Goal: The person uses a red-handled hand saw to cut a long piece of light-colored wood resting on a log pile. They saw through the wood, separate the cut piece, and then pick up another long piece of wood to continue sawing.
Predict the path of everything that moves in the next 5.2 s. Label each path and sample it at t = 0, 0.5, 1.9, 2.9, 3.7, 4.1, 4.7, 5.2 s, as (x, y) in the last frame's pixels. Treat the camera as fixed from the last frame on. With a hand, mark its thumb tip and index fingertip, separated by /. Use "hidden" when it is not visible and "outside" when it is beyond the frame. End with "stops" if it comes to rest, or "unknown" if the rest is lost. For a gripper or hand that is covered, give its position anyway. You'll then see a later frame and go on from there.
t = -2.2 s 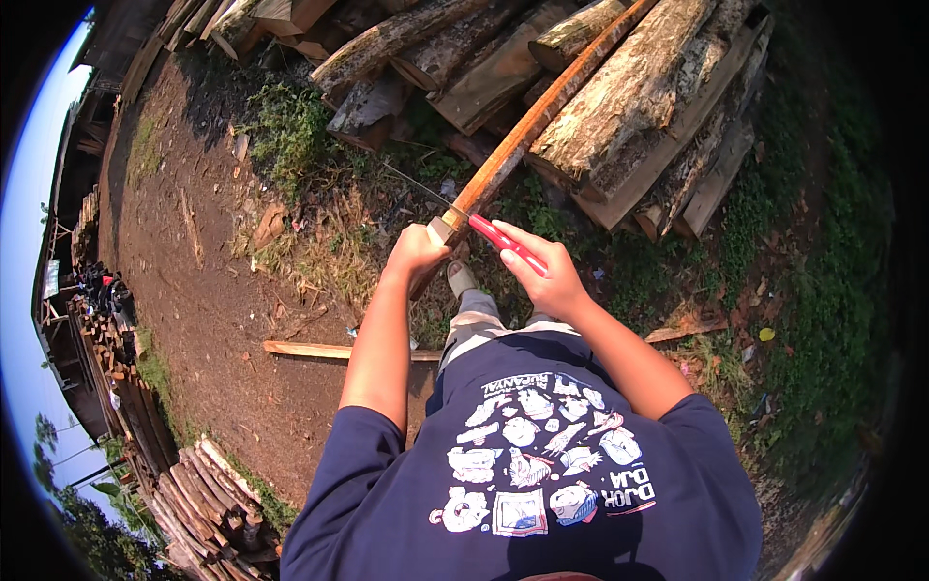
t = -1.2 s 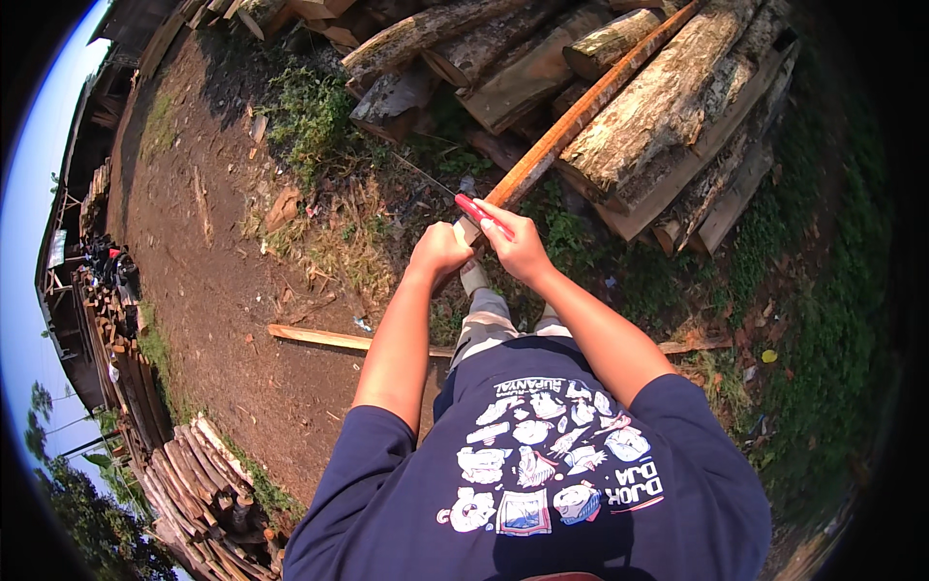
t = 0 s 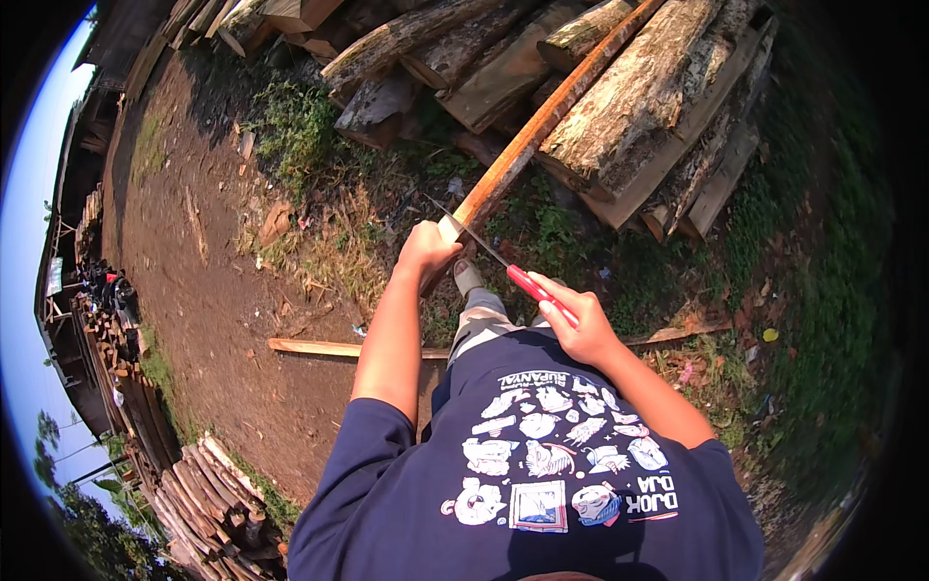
red-handled hand saw: (515, 275) (659, 339) hidden (632, 276) (542, 255) (541, 271) (531, 262) (538, 269)
long orange-brown wood strip: (546, 121) (548, 112) (548, 112) (568, 93) (563, 97) (560, 96) (545, 103) (555, 100)
short light-colored wood block: hidden (403, 252) (603, 4) outside stops
left hand: (457, 249)/(441, 243) (421, 234)/(416, 227) outside (474, 245)/(445, 231) (466, 244)/(445, 235) (469, 247)/(450, 240) (473, 249)/(455, 244) (474, 264)/(454, 260)
right hand: (542, 307)/(533, 276) (662, 346)/(663, 335) (603, 403)/(602, 398) (641, 285)/(635, 271) (572, 287)/(564, 253) (569, 302)/(562, 264) (561, 295)/(551, 258) (572, 309)/(564, 267)

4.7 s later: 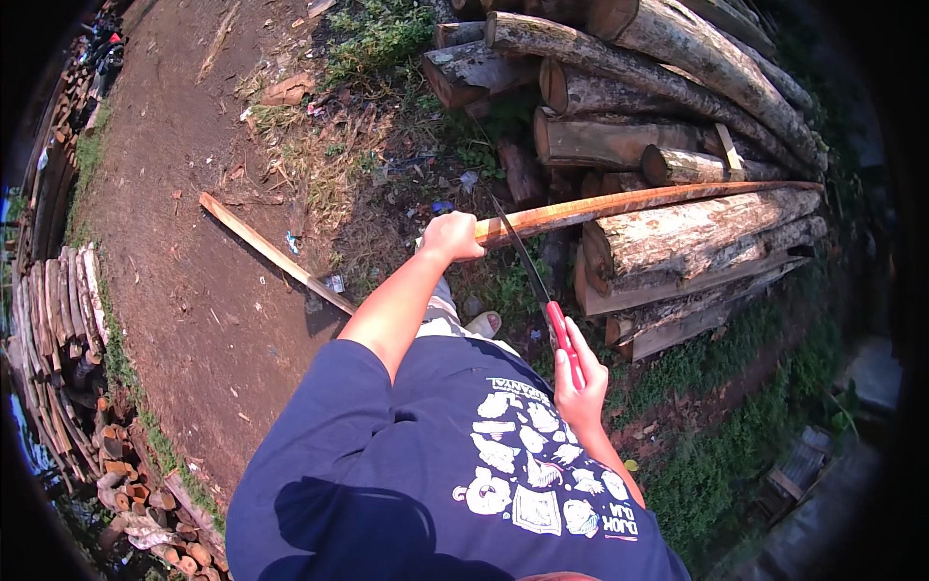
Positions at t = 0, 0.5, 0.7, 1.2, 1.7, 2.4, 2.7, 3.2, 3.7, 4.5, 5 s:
red-handled hand saw: (553, 311) (569, 325) (594, 353) (614, 332) (643, 332) (652, 349) (653, 351) (622, 274) (625, 289) (609, 255) (645, 362)
long orange-brown wood strip: (636, 199) (643, 203) (664, 216) (686, 209) (690, 215) (703, 223) stops
left hand: (480, 254)/(466, 237) (479, 269)/(462, 252) (503, 279)/(481, 260) (560, 258)/(541, 238) (569, 272)/(547, 253) (567, 271)/(547, 251) (559, 270)/(539, 253) (569, 279)/(546, 260) (559, 227)/(535, 245) stops
right hand: (561, 353)/(571, 319) (576, 373)/(589, 337) (597, 405)/(614, 367) (604, 372)/(624, 345) (643, 374)/(659, 345) (652, 385)/(666, 354) (655, 386)/(665, 357) (625, 307)/(635, 279) (629, 324)/(638, 296) (614, 289)/(623, 261) (646, 399)/(656, 368)

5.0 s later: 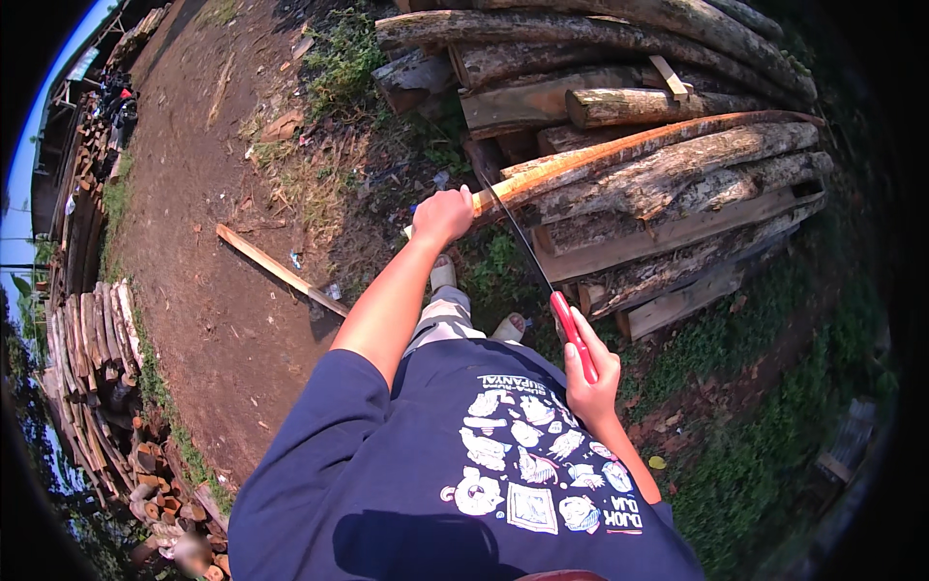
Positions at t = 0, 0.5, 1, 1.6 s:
red-handled hand saw: (557, 301) (500, 192) (591, 375) (536, 323)
long orange-brown wood strip: (617, 148) (628, 147) (632, 148) (642, 150)
left hand: (465, 189)/(456, 213) (469, 191)/(461, 213) (459, 186)/(448, 200) (518, 340)/(537, 329)
right hand: (569, 347)/(575, 308) (510, 224)/(514, 195) (595, 415)/(606, 384) (552, 327)/(553, 315)

